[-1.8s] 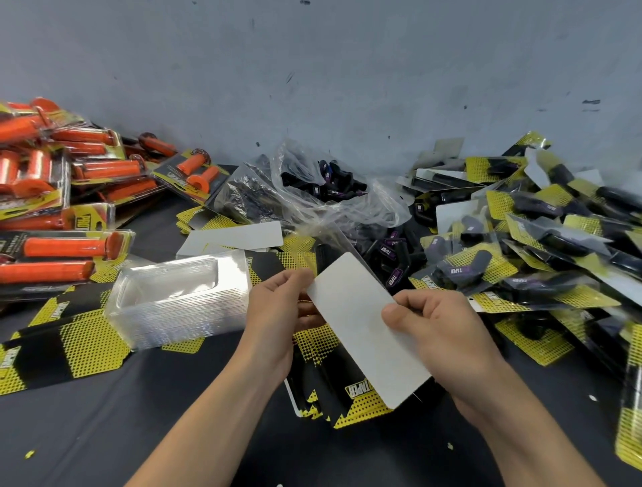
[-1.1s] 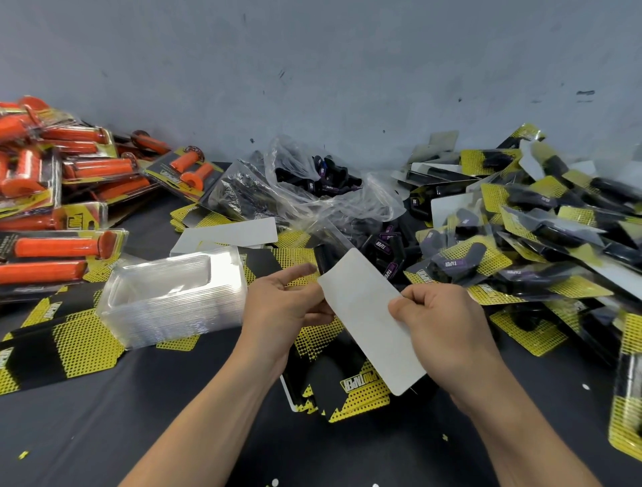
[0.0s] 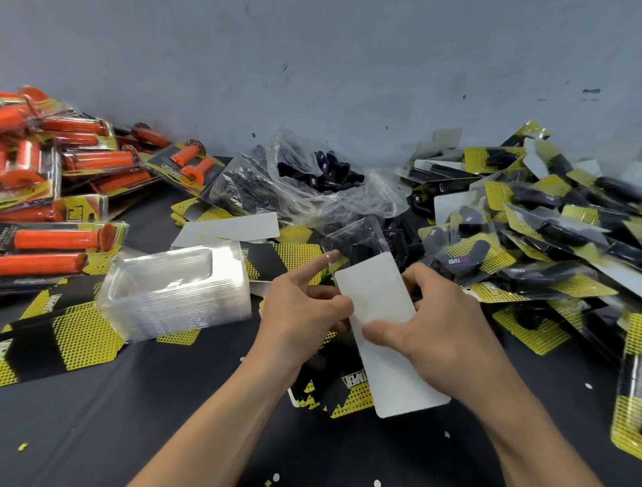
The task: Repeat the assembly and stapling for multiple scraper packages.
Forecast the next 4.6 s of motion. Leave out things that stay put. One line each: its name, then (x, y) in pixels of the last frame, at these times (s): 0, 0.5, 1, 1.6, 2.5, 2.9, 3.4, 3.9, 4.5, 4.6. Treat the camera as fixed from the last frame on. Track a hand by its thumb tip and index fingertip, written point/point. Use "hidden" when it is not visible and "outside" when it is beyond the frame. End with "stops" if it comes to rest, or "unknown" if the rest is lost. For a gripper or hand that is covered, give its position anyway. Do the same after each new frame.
yellow and black backing card with white back: (389, 334) (398, 327) (384, 319) (375, 324) (374, 264) (355, 253) (329, 266) (302, 258) (306, 258) (314, 257)
clear plastic blister shell: (358, 244) (367, 240) (363, 240) (349, 250) (358, 247) (363, 246) (331, 263) (304, 257) (303, 256) (310, 254)
black angled scraper piece: (359, 253) (366, 248) hidden hidden hidden (364, 247) (329, 256) (304, 253) (303, 252) (310, 250)
black stapler: hidden hidden hidden hidden (416, 370) (409, 363) (402, 355) (394, 348) (377, 326) (378, 325)
left hand: (343, 311)/(338, 251) (374, 315)/(340, 227) (350, 300)/(351, 255) (319, 277)/(329, 289) (363, 294)/(351, 305) (360, 272)/(347, 244) (333, 274)/(338, 259) (317, 282)/(315, 260) (309, 267)/(318, 245) (313, 266)/(324, 244)
right hand: (357, 328)/(391, 297) (378, 307)/(377, 284) (364, 303)/(382, 305) (368, 323)/(371, 275) (390, 290)/(394, 288) (370, 302)/(373, 303) (349, 296)/(365, 258) (382, 291)/(388, 295) (353, 331)/(367, 302) (350, 333)/(368, 290)

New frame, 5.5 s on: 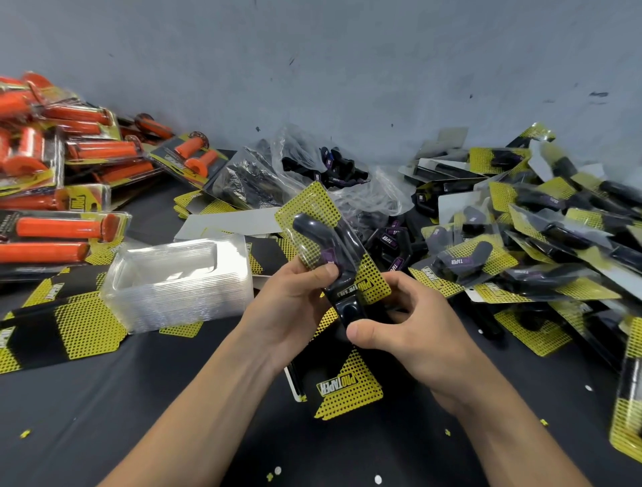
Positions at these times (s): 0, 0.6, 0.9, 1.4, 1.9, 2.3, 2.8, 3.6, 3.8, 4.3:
yellow and black backing card with white back: (332, 248) (338, 257) (310, 253) (345, 260) hidden hidden hidden hidden hidden hidden
clear plastic blister shell: (331, 247) (337, 258) (309, 251) (345, 258) hidden hidden hidden hidden hidden hidden
black angled scraper piece: (330, 245) (337, 254) (309, 244) (342, 251) hidden hidden hidden hidden hidden hidden
black stapler: (369, 329) (380, 335) (408, 343) (399, 356) stops
clear plastic blister shell: hidden hidden hidden hidden hidden (180, 262) (196, 263) (273, 190) (362, 256) (378, 281)
stack of yellow and black backing cards: (326, 362) (326, 362) (326, 362) (326, 362) (326, 362) (285, 346) (295, 347) (325, 360) stops
left hand: (339, 273)/(347, 256) (349, 280)/(355, 267) (322, 262)/(323, 247) (350, 266)/(355, 258) (317, 279)/(329, 269) (185, 269)/(209, 235) (189, 241)/(203, 239) (256, 180)/(279, 173) (344, 249)/(370, 224) (351, 258)/(354, 249)
right hand: (347, 335)/(356, 290) (356, 320)/(361, 298) (375, 316)/(376, 311) (376, 292)/(404, 321) (401, 285)/(394, 284) (317, 347)/(314, 332) (259, 408)/(281, 317) (323, 306)/(348, 249) (382, 270)/(385, 257) (422, 283)/(405, 293)

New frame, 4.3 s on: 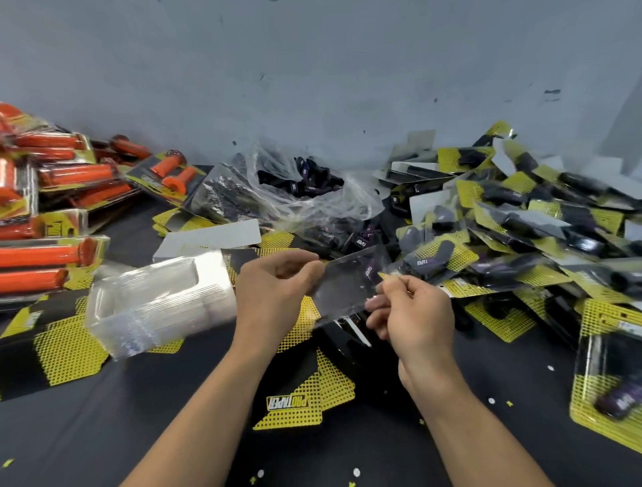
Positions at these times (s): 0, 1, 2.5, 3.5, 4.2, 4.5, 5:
clear plastic blister shell: (349, 284) (312, 261) (336, 266) (296, 256) (287, 258) stops
black angled scraper piece: hidden hidden (359, 266) (285, 250) (274, 248) (275, 248) (280, 250)
yellow and black backing card with white back: (291, 370) (291, 370) (291, 370) (284, 384) (286, 360) (279, 346) (321, 320)
left hand: (322, 265)/(323, 255) (289, 250)/(321, 251) (317, 267)/(342, 272) (302, 273)/(306, 253) (288, 270)/(294, 253) (289, 271)/(294, 250) (297, 280)/(298, 254)
right hand: (391, 283)/(376, 294) (378, 283)/(370, 256) (361, 265)/(347, 249) (275, 377)/(285, 341) (286, 415)/(274, 338) (299, 367)/(269, 351) (341, 321)/(334, 307)

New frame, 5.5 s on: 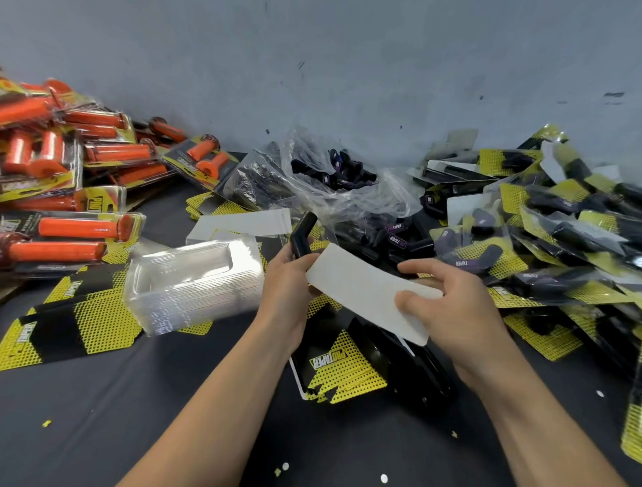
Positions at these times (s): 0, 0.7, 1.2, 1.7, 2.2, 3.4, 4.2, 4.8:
clear plastic blister shell: (315, 244) (314, 240) (313, 231) (312, 233) (302, 234) (363, 234) (364, 231) (380, 228)
black angled scraper piece: (302, 235) (302, 226) (302, 228) (301, 231) (298, 233) (366, 236) (369, 234) (383, 228)
yellow and black backing card with white back: (373, 293) (356, 287) (343, 298) (356, 291) (363, 292) (390, 304) (376, 313) (381, 303)
left hand: (322, 255)/(322, 241) (316, 249)/(328, 238) (325, 250)/(337, 247) (324, 257)/(332, 241) (324, 279)/(337, 241) (364, 271)/(352, 260) (345, 272)/(348, 257) (364, 302)/(368, 243)
right hand: (397, 296)/(395, 272) (383, 310)/(365, 309) (371, 322)/(351, 304) (386, 313)/(373, 296) (394, 314)/(380, 297) (395, 283)/(397, 287) (368, 292)/(372, 293) (379, 278)/(383, 307)

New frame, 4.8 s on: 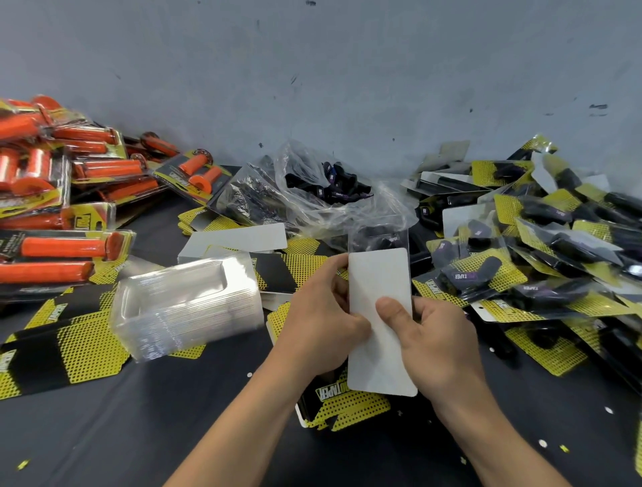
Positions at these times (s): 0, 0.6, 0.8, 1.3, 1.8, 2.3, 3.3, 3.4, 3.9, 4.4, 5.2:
black stapler: (409, 390) (409, 390) (409, 390) (409, 390) (409, 390) (409, 390) (375, 339) (377, 335) (375, 337) (378, 335) (405, 349)
clear plastic blister shell: (378, 244) (382, 255) (384, 259) (388, 268) (347, 277) (357, 282) (327, 255) (329, 255) (345, 264) (345, 263) (342, 268)
black angled scraper piece: (381, 244) (387, 255) (389, 259) (394, 268) (349, 266) (355, 274) (322, 252) (325, 252) (342, 261) stops
yellow and black backing card with white back: (381, 321) (380, 275) (380, 274) (380, 273) (346, 280) (357, 283) (329, 255) (330, 255) (347, 262) (346, 263) (342, 268)
left hand: (364, 321)/(366, 259) (353, 281)/(360, 275) (362, 283)/(350, 298) (367, 272)/(349, 252) (355, 295)/(312, 259) (352, 278)/(355, 273) (319, 258)/(324, 246) (321, 260)/(325, 244) (342, 266)/(346, 252) (340, 267)/(346, 253) (339, 269)/(339, 259)
right hand: (379, 296)/(383, 325) (377, 303)/(374, 313) (376, 296)/(383, 336) (380, 318)/(405, 339) (355, 321)/(380, 296) (372, 318)/(375, 324) (355, 382)/(359, 309) (358, 379)/(360, 306) (357, 376)/(358, 302) (359, 369)/(363, 303) (376, 372)/(373, 342)

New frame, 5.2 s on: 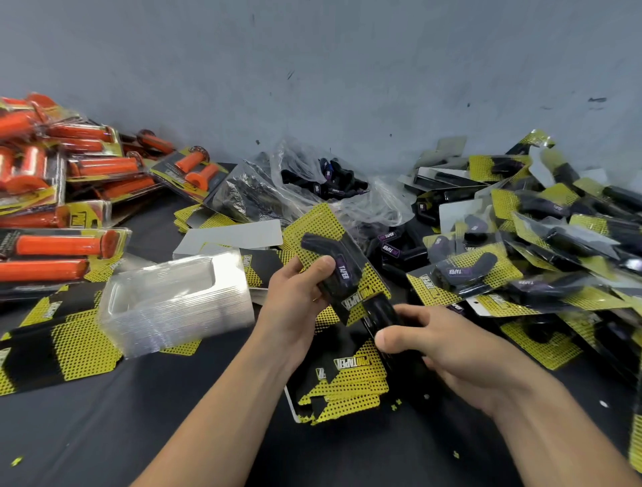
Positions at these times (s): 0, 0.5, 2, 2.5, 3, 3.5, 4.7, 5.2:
black stapler: (393, 341) (414, 363) stops
clear plastic blister shell: (336, 263) (352, 269) hidden hidden hidden hidden hidden hidden
yellow and black backing card with white back: (336, 263) (352, 270) hidden hidden hidden hidden hidden hidden
clear plastic blister shell: hidden hidden (196, 274) (199, 274) (193, 272) (352, 310) (353, 289) (355, 293)
black angled scraper piece: hidden hidden hidden hidden hidden hidden (394, 244) (426, 244)
stack of clear plastic blister shells: (178, 303) (178, 303) (190, 292) (193, 296) (188, 296) (167, 300) stops
stack of yellow and black backing cards: (333, 367) (333, 367) (311, 342) (310, 346) (311, 347) (319, 360) stops
left hand: (333, 265)/(333, 255) (344, 265)/(343, 257) (187, 260)/(198, 249) (188, 256)/(199, 238) (174, 228)/(188, 224) (330, 278)/(344, 275) (323, 240)/(352, 260) (322, 237)/(367, 270)
right hand: (368, 366)/(366, 336) (362, 312)/(363, 303) (299, 365)/(305, 328) (286, 395)/(279, 353) (289, 394)/(280, 358) (363, 293)/(372, 256) (405, 258)/(396, 235) (422, 257)/(442, 204)

